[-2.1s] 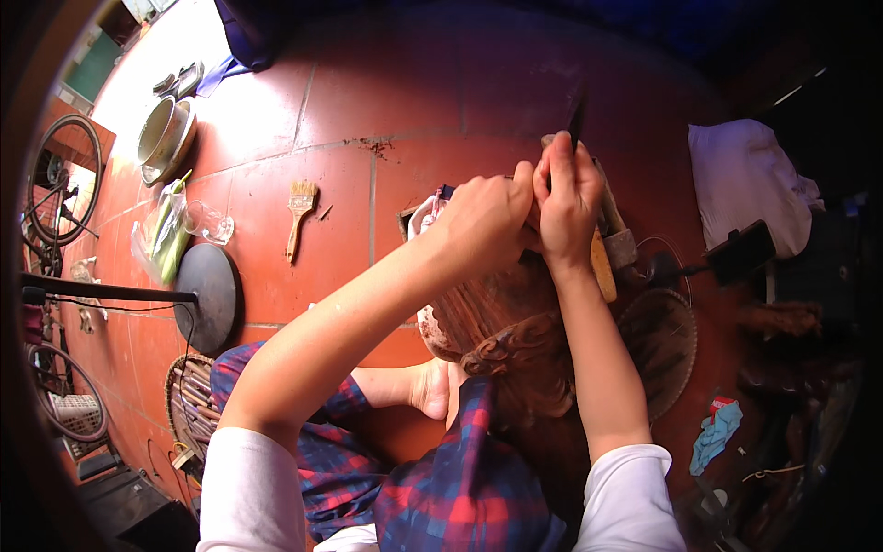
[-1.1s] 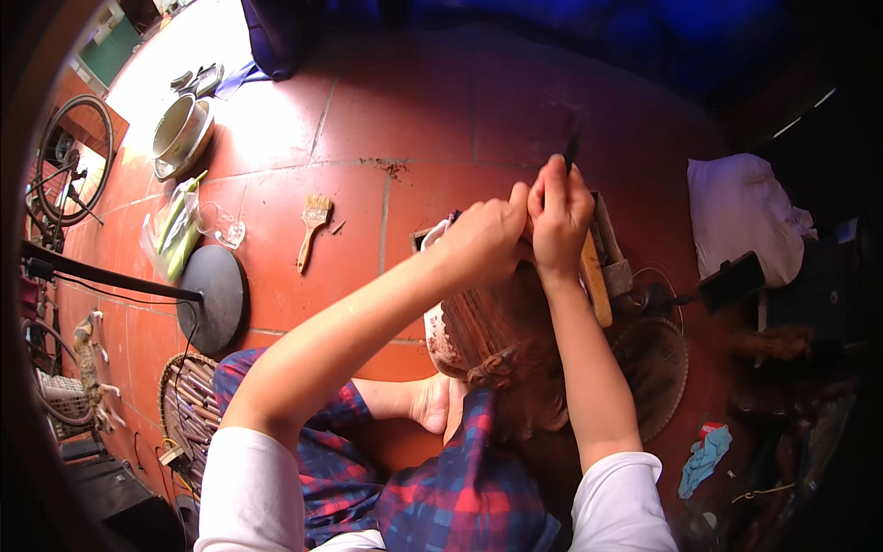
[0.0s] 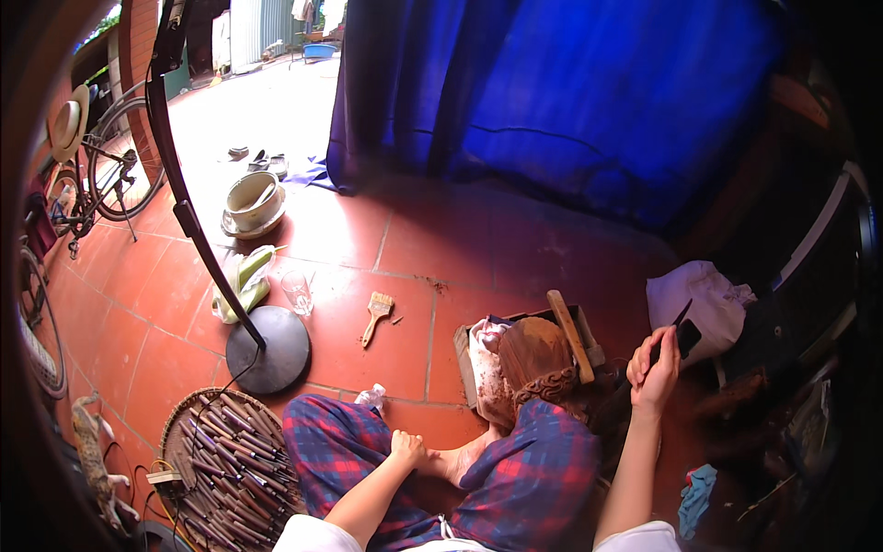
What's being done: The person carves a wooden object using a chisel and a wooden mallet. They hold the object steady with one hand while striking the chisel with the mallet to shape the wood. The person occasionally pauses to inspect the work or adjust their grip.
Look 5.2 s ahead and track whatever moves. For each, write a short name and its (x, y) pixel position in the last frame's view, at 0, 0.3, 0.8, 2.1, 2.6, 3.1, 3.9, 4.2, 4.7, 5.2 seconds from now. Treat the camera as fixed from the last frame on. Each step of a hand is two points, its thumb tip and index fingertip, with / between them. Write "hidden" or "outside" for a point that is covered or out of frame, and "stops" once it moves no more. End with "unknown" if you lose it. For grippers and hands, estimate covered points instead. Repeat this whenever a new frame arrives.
dark flat metal chisel blade: (668, 335) (598, 337) (572, 348) (577, 330) (599, 371) (585, 374) (565, 296) (591, 306) (545, 299) (567, 279)
left hand: (438, 456)/(414, 444) (439, 456)/(416, 443) (441, 461)/(426, 448) (468, 443)/(445, 459) (484, 436)/(471, 456) (471, 429)/(470, 428) (536, 403)/(544, 374) (524, 315)/(519, 294) (536, 352)/(535, 325) (545, 327)/(540, 310)
right hand: (675, 330)/(657, 346) (589, 341)/(585, 359) (568, 352)/(569, 370) (571, 334)/(559, 344) (593, 374)/(581, 384) (575, 380)/(563, 387) (567, 297)/(551, 309) (600, 299)/(585, 307) (543, 302)/(538, 318) (562, 278)/(555, 295)

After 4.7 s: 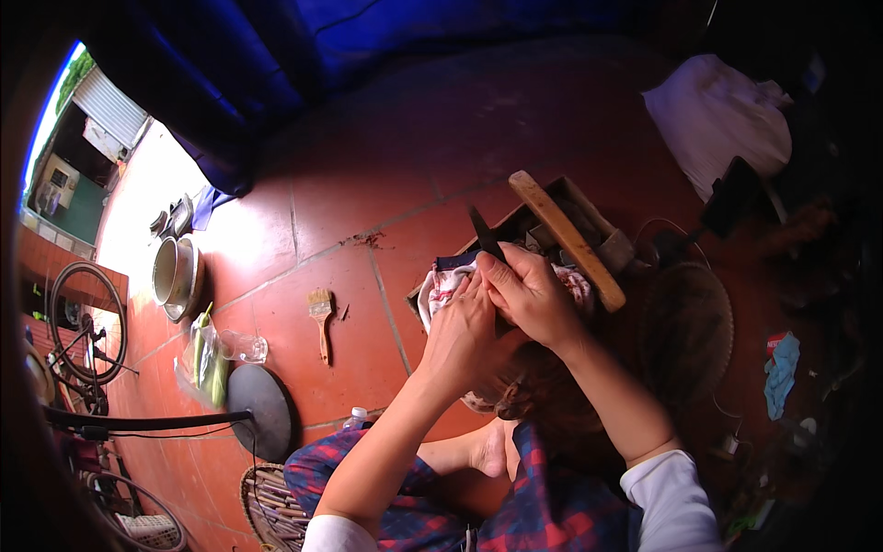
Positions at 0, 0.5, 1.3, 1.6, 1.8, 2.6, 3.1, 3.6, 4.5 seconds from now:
dark flat metal chisel blade: (488, 244) (513, 185) (557, 252) (519, 449) (514, 431) hidden hidden (715, 275) (659, 244)
left hand: (517, 328)/(499, 281) (521, 271)/(500, 247) (514, 339)/(489, 297) (305, 482)/(309, 484) (359, 527)/(367, 533) (423, 536)/(410, 529) (422, 533)/(416, 523) (419, 539)/(422, 536) (316, 488)/(307, 474)
right hand: (484, 255)/(490, 283) (501, 190)/(505, 224) (544, 263)/(554, 301) (510, 471)/(527, 462) (514, 451)/(518, 452) (546, 414)/(565, 418) (551, 429)/(563, 438) (712, 257)/(712, 287) (656, 254)/(660, 269)

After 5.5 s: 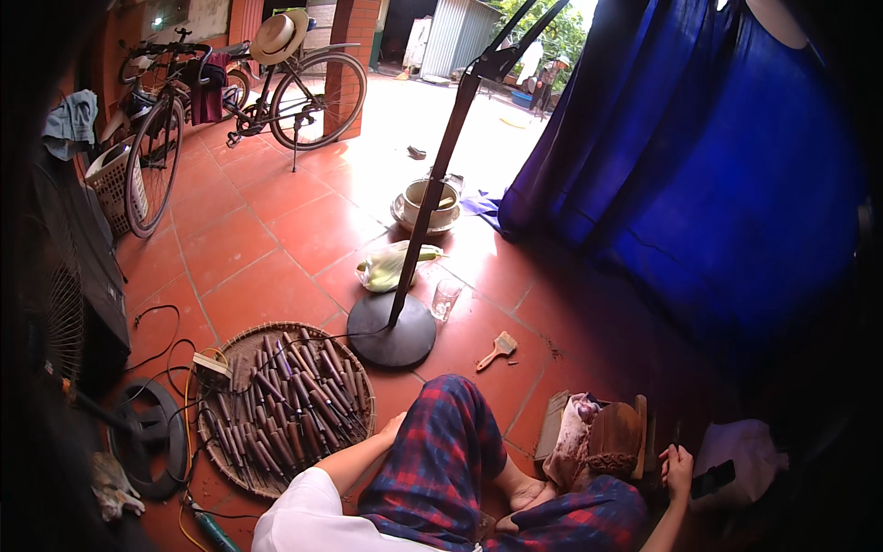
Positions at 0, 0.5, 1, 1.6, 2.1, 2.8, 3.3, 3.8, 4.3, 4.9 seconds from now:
dark flat metal chisel blade: (676, 447) (716, 368) (694, 374) (661, 400) (668, 394) (667, 393) (661, 405) (674, 390) (653, 412) (677, 382)
left hand: (421, 441)/(418, 426) (472, 359)/(471, 346) (653, 417)/(653, 410) (632, 435)/(643, 409) (637, 428)/(640, 411) (635, 431)/(638, 410) (631, 436)/(642, 413) (636, 422)/(642, 403) (622, 444)/(634, 422) (647, 417)/(650, 399)
right hand: (673, 445)/(664, 460) (716, 360)/(705, 369) (693, 375)/(679, 385) (659, 401)/(648, 413) (665, 393)/(653, 407) (665, 393)/(653, 407) (658, 404)/(647, 420) (671, 390)/(660, 402) (657, 409)/(647, 422) (677, 382)/(665, 396)

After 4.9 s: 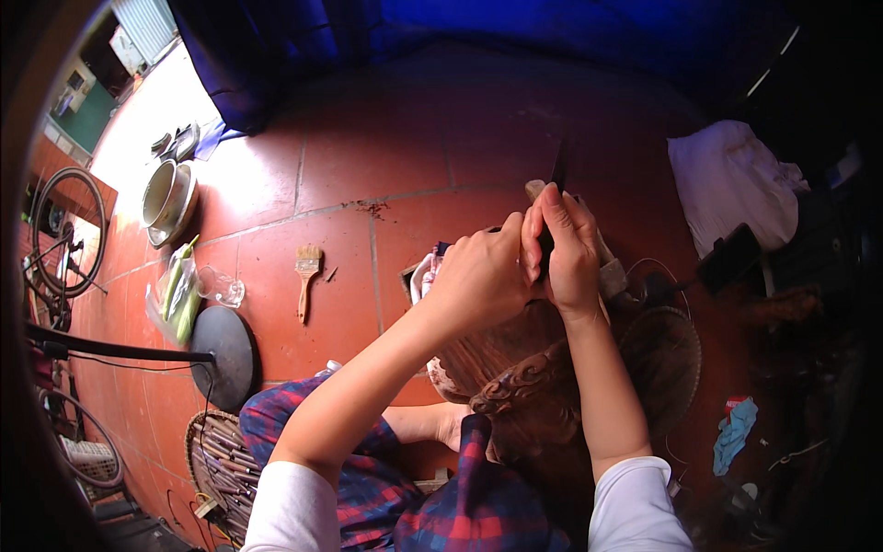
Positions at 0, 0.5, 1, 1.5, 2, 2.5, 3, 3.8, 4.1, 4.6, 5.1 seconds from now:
dark flat metal chisel blade: (555, 190) (567, 216) (545, 235) (558, 211) (580, 178) (567, 182) (558, 200) (558, 170) (557, 175) (650, 219) (585, 207)
left hand: (536, 277)/(522, 240) (533, 304)/(520, 265) (527, 314)/(516, 272) (526, 293)/(515, 260) (551, 271)/(543, 232) (543, 284)/(526, 253) (540, 294)/(525, 264) (534, 272)/(515, 250) (533, 271)/(519, 251) (516, 270)/(512, 226) (569, 300)/(557, 277)
right hand: (553, 190)/(542, 236) (556, 220)/(550, 254) (536, 238)/(532, 273) (548, 214)/(540, 252) (587, 162)/(564, 203) (561, 191)/(550, 228) (555, 213)/(545, 250) (550, 174)/(539, 211) (557, 173)/(544, 211) (666, 194)/(642, 217) (583, 216)/(566, 241)

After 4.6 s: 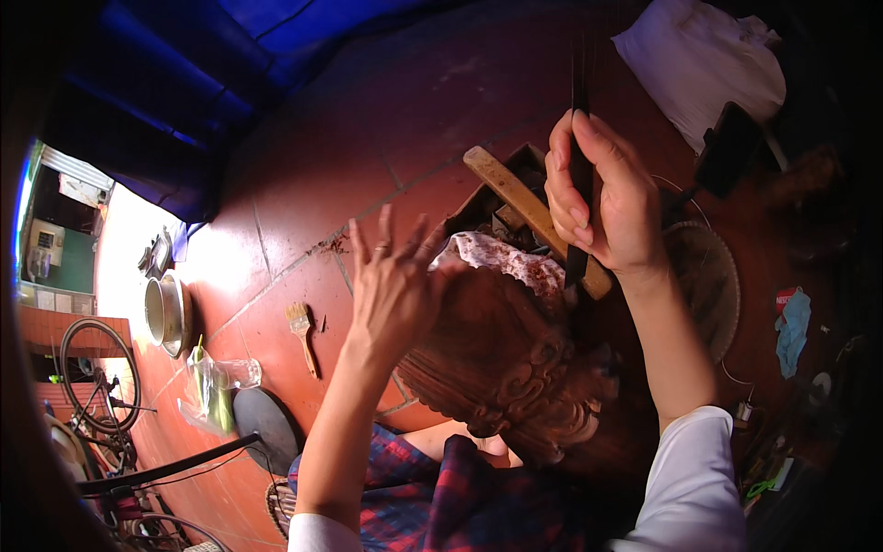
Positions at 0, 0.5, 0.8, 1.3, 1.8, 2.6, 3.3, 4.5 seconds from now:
dark flat metal chisel blade: (579, 159) (485, 182) (487, 194) (455, 207) (411, 156) (428, 178) (420, 158) (428, 176)
left hand: (462, 272)/(440, 224) (525, 292)/(504, 268) (519, 300)/(488, 258) (507, 299)/(470, 259) (465, 252)/(436, 242) (495, 302)/(462, 260) (478, 268)/(445, 252) (482, 276)/(447, 257)
right hand: (588, 113)/(566, 162) (484, 197)/(479, 235) (483, 216)/(491, 249) (451, 223)/(465, 261) (406, 158)/(427, 204) (428, 184)/(423, 224) (429, 174)/(445, 221) (428, 194)/(449, 236)

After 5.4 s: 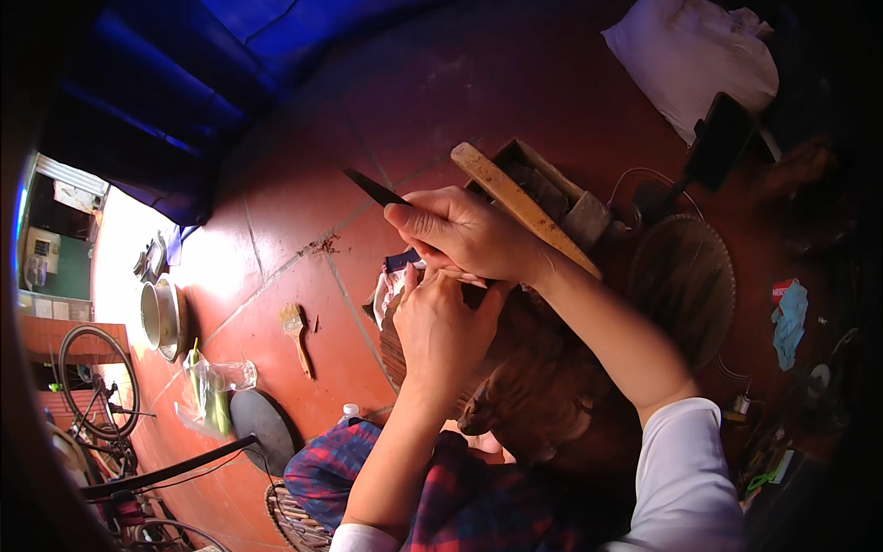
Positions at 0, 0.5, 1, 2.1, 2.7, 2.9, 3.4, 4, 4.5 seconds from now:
dark flat metal chisel blade: (386, 197) (367, 168) (380, 189) (368, 153) (394, 156) (390, 191) (410, 161) (425, 169) (415, 150)
left hand: (490, 277)/(467, 275) (463, 256)/(445, 255) (474, 265)/(442, 253) (453, 257)/(424, 247) (470, 268)/(435, 256) (476, 277)/(430, 253) (478, 269)/(443, 248) (481, 280)/(448, 255) (472, 268)/(441, 251)
right hand: (384, 204)/(420, 244) (370, 181)/(401, 223) (381, 185)/(416, 233) (369, 169)/(397, 218) (396, 169)/(417, 215) (393, 190)/(418, 238) (406, 174)/(428, 220) (410, 178)/(435, 222) (405, 170)/(425, 215)

